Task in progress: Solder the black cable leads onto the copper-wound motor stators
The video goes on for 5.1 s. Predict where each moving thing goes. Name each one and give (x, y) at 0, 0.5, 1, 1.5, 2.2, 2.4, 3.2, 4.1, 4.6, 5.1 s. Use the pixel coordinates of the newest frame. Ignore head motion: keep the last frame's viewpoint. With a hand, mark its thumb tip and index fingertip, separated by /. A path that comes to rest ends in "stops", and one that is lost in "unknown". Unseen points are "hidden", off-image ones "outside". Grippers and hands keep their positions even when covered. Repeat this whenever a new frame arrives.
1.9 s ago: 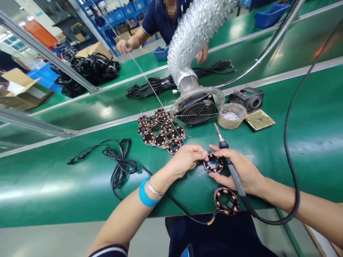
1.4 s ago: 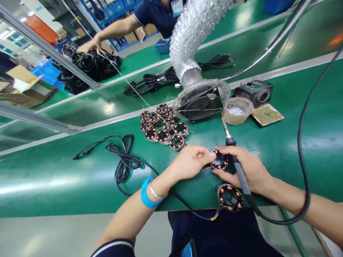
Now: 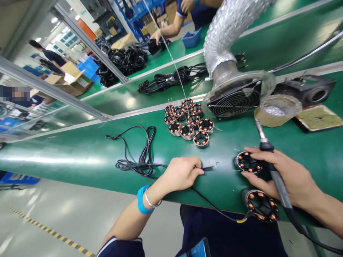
soldering iron with gray handle: (276, 175) (293, 169) (280, 171) (266, 182) (269, 173) (271, 171) (288, 169) (269, 164) (336, 168) (325, 165)
copper-wound motor stator: (249, 163) (259, 164) (257, 168) (257, 168) (257, 168) (257, 168) (250, 160) (245, 154) (251, 156) (251, 156)
black power cable: (143, 164) (155, 161) (145, 164) (141, 167) (149, 160) (151, 157) (152, 154) (161, 148) (165, 147) (167, 145)
left hand: (203, 170)/(200, 171) (227, 167)/(223, 160) (218, 150)/(226, 139) (230, 160)/(234, 152) (233, 159)/(228, 171) (235, 156)/(232, 163) (237, 152)/(228, 162) (237, 149)/(228, 155) (233, 146)/(229, 151) (232, 146)/(229, 151)
right hand: (246, 171)/(250, 156) (249, 157)/(256, 146) (245, 158)/(249, 151) (236, 166)/(237, 162) (237, 160)/(242, 151) (241, 158)/(246, 149) (244, 155)/(252, 142) (243, 151)/(239, 144) (287, 154)/(282, 146) (283, 153)/(277, 147)

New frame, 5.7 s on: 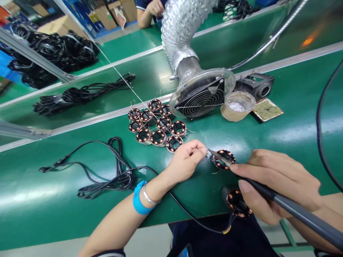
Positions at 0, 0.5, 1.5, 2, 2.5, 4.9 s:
soldering iron with gray handle: (273, 196) (287, 191) (238, 168) (239, 175) (239, 168) (250, 182)
copper-wound motor stator: (223, 160) (223, 160) (220, 158) (218, 162) (221, 161) (217, 165)
black power cable: (119, 180) (119, 180) (115, 184) (113, 185) (113, 186) (110, 190)
left hand: (207, 150)/(204, 155) (206, 150)/(204, 156) (209, 155)/(205, 161) (212, 157)/(204, 165) (211, 158)/(205, 164) (210, 158)/(207, 165)
right hand: (245, 178)/(235, 172) (252, 174)/(241, 166) (216, 155)/(209, 153) (216, 160)/(208, 158) (219, 158)/(211, 154) (236, 162)/(224, 164)

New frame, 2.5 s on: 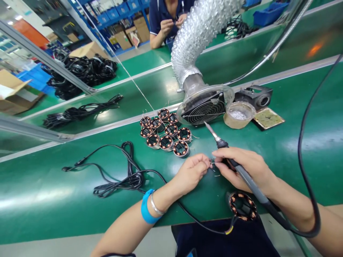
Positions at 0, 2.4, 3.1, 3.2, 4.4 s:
soldering iron with gray handle: (240, 170) (249, 181) (287, 189) (280, 188) (288, 189)
black power cable: (130, 181) (125, 187) (132, 183) (133, 182) (138, 180)
right hand: (223, 161)/(214, 157) (237, 164)/(225, 163) (249, 173)/(245, 163) (245, 170)/(241, 159) (255, 178)/(245, 173)

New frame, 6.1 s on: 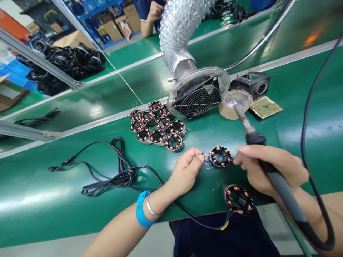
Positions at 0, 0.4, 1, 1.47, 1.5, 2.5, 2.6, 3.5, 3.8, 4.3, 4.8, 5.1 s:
soldering iron with gray handle: hidden (244, 177) (282, 194) (290, 195) (290, 195) (299, 194) (301, 196) (265, 170) (235, 178) (239, 177) (241, 168) (242, 171)
black power cable: (122, 178) (121, 177) (120, 178) (121, 178) (121, 178) (113, 162) (113, 163) (116, 180) stops
left hand: (206, 154)/(201, 163) (202, 155)/(200, 168) (202, 156)/(199, 169) (201, 156)/(199, 169) (201, 156)/(199, 169) (205, 154)/(199, 164) (204, 153)/(199, 164) (201, 154)/(200, 167) (200, 154)/(200, 170) (207, 158)/(203, 168) stops

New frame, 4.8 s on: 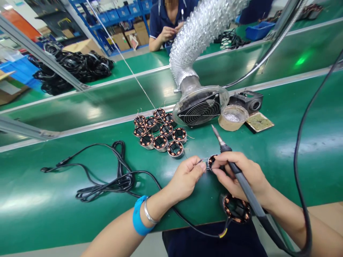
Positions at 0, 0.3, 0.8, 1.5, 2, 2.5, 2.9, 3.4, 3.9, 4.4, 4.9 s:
soldering iron with gray handle: (240, 176) (240, 179) (240, 187) (284, 199) (289, 207) (281, 212) (293, 217) (289, 218) (294, 218) (297, 205) (276, 154)
right hand: (218, 168)/(217, 160) (221, 167)/(216, 161) (220, 172)/(211, 168) (249, 182)/(249, 163) (254, 191)/(247, 182) (248, 196)/(240, 186) (256, 196)/(248, 187) (255, 199)/(246, 188) (257, 198)/(248, 187) (260, 187)/(255, 175) (250, 136)/(249, 123)

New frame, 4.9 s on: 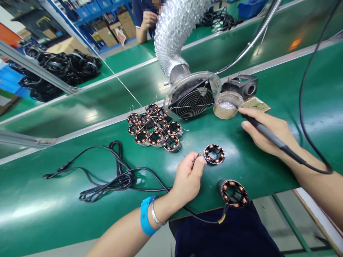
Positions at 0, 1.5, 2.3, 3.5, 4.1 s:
soldering iron with gray handle: (272, 138) (233, 159) (232, 159) (226, 155) (226, 152)
left hand: (203, 155)/(203, 167) (205, 157)/(199, 159) (206, 157)/(202, 165) (201, 155)/(202, 159) (199, 157)/(203, 159)
right hand: (245, 122)/(244, 109) (214, 154)/(208, 154) (214, 154)/(208, 154) (208, 153)/(201, 146) (208, 152)/(201, 143)

